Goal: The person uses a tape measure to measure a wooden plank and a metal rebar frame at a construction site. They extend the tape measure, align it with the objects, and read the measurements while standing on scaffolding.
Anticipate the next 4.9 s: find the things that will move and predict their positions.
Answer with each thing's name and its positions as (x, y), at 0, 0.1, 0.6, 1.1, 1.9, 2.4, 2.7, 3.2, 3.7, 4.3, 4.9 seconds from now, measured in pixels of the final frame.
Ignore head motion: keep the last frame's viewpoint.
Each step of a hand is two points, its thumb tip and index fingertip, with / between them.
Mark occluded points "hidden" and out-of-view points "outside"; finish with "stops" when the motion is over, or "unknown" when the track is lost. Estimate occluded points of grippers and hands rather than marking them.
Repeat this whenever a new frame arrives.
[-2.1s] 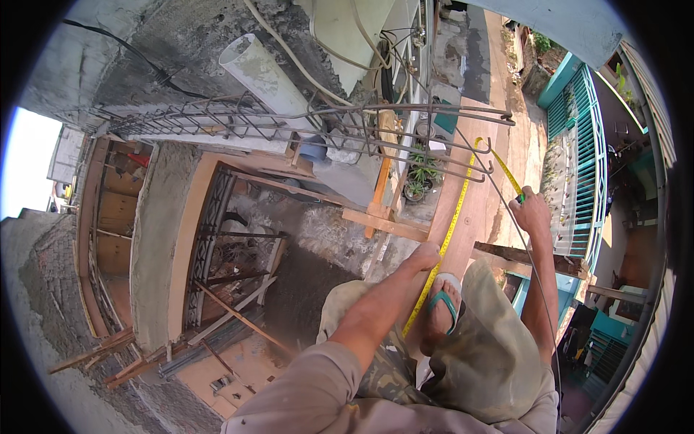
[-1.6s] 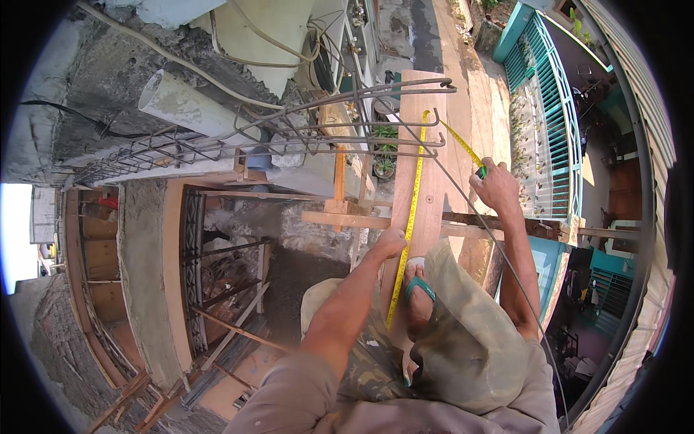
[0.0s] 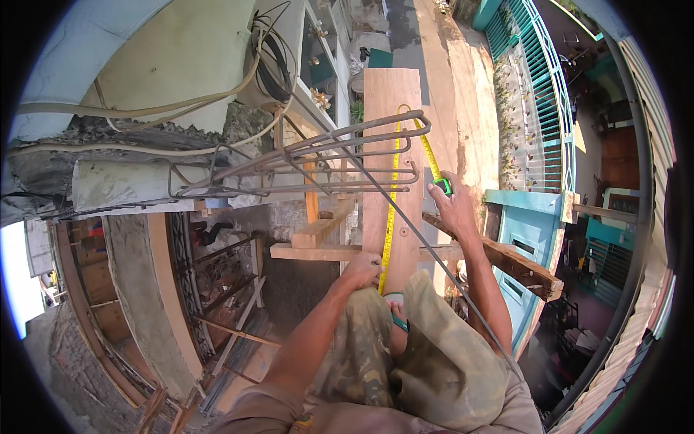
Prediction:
green and black tape measure with yellow blade: (442, 188) (438, 179) (431, 173) (435, 170) (431, 182) (435, 175) (438, 172) (429, 187) (427, 184) (427, 181) (414, 184)
left hand: (383, 269)/(381, 272) (383, 270)/(381, 273) (384, 271)/(381, 274) (382, 272)/(379, 275) (385, 269)/(382, 271) (388, 267)/(383, 270) (386, 266)/(382, 268) (385, 266)/(382, 269) (387, 262)/(383, 263) (175, 204)/(152, 185) (238, 180)/(227, 176)
right hand: (429, 189)/(442, 175) (423, 175)/(435, 168) (416, 166)/(424, 159) (430, 154)/(428, 149) (435, 169)/(428, 159) (437, 164)/(431, 154) (427, 168)/(432, 159) (413, 191)/(439, 172) (406, 195)/(438, 173) (405, 190)/(434, 171) (394, 195)/(424, 175)

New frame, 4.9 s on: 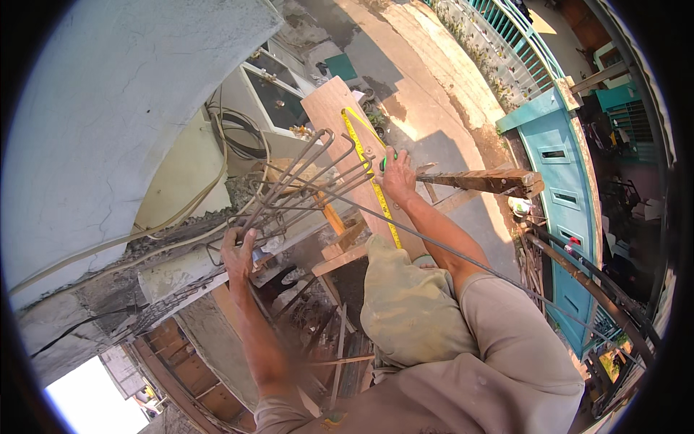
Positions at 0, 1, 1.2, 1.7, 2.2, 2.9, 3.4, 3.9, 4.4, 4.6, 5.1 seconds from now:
green and black tape measure with yellow blade: (386, 163) (384, 176) (384, 177) (387, 178) (386, 176) (385, 173) (382, 164) (385, 158) stops
left hand: (251, 232)/(245, 233) (243, 230)/(248, 243) (244, 232)/(249, 240) (245, 236)/(250, 237) (244, 237)/(249, 237) (244, 229)/(249, 232) (242, 222)/(246, 229) (246, 211)/(247, 218) (248, 205)/(250, 217) (248, 206)/(251, 217) (252, 210)/(245, 217)

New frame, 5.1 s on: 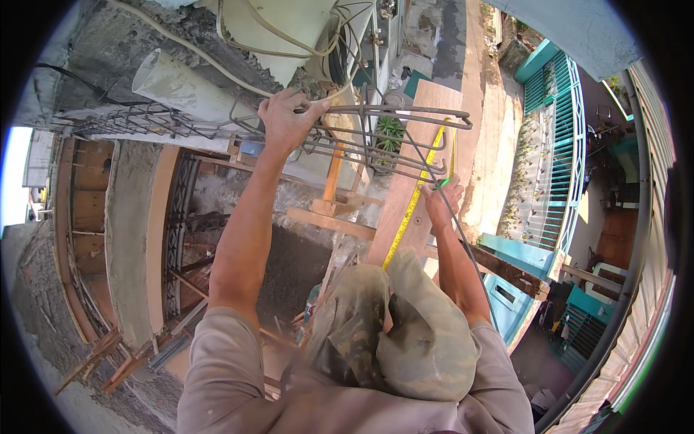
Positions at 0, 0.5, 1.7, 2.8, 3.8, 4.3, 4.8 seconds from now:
left hand: (324, 107)/(306, 107) (427, 188)/(421, 167) (430, 194)/(430, 187) (418, 201)/(419, 186) (411, 216)/(402, 214) (414, 198)/(408, 196) (414, 183)/(404, 171)

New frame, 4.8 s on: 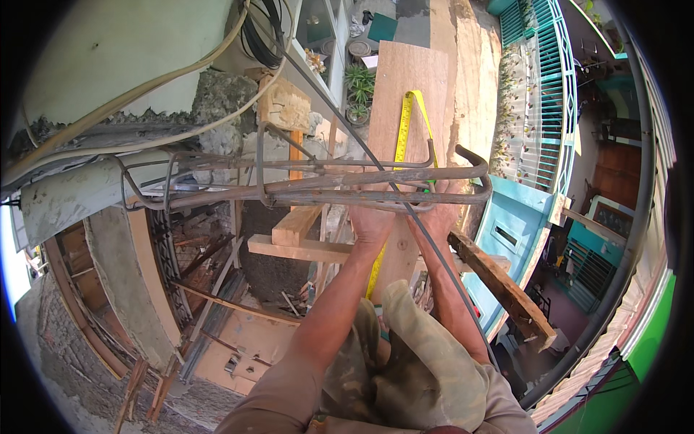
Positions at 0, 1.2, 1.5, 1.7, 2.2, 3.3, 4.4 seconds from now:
green and black tape measure with yellow blade: (426, 192) (432, 183) (425, 181) stops
left hand: (393, 193)/(378, 178) (394, 180)/(387, 180) (392, 186)/(380, 175) (383, 229)/(356, 200) (364, 256)/(338, 229) (327, 256)/(273, 240) (326, 256)/(271, 241)

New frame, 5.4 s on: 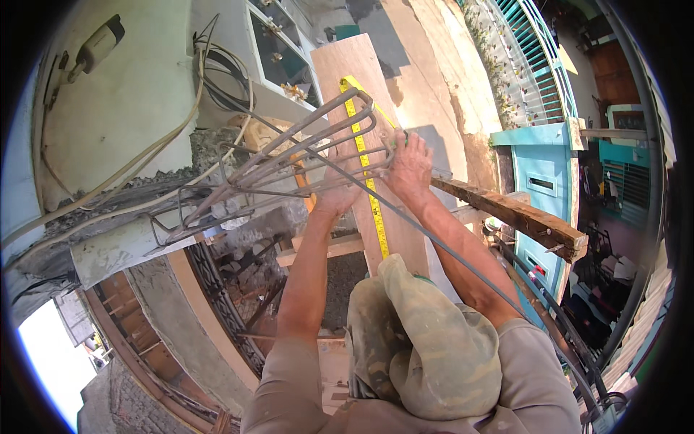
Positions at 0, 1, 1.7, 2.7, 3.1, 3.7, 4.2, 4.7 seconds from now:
left hand: (370, 176)/(356, 148) (359, 159)/(355, 138) (359, 159)/(353, 136) (372, 158)/(355, 134) (369, 158)/(359, 139) stops

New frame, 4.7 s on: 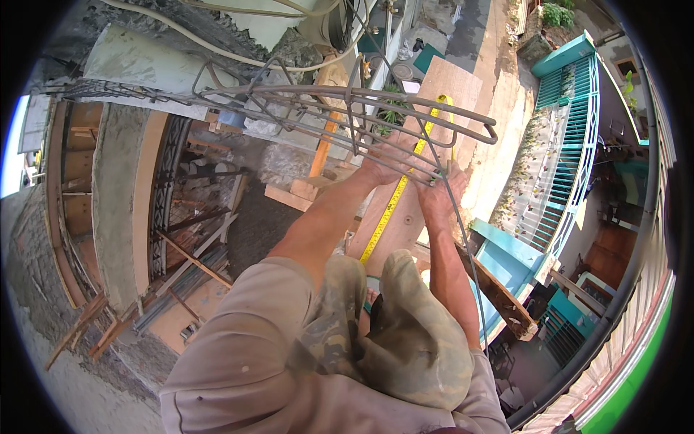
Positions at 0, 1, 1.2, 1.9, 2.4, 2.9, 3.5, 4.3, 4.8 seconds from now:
right hand: (413, 175)/(453, 162) (413, 176)/(452, 164) (412, 176)/(452, 165) (410, 176)/(451, 164) (413, 175)/(453, 163) (423, 171)/(457, 163) (433, 173)/(455, 165) (430, 176)/(453, 164) (427, 178)/(452, 165)

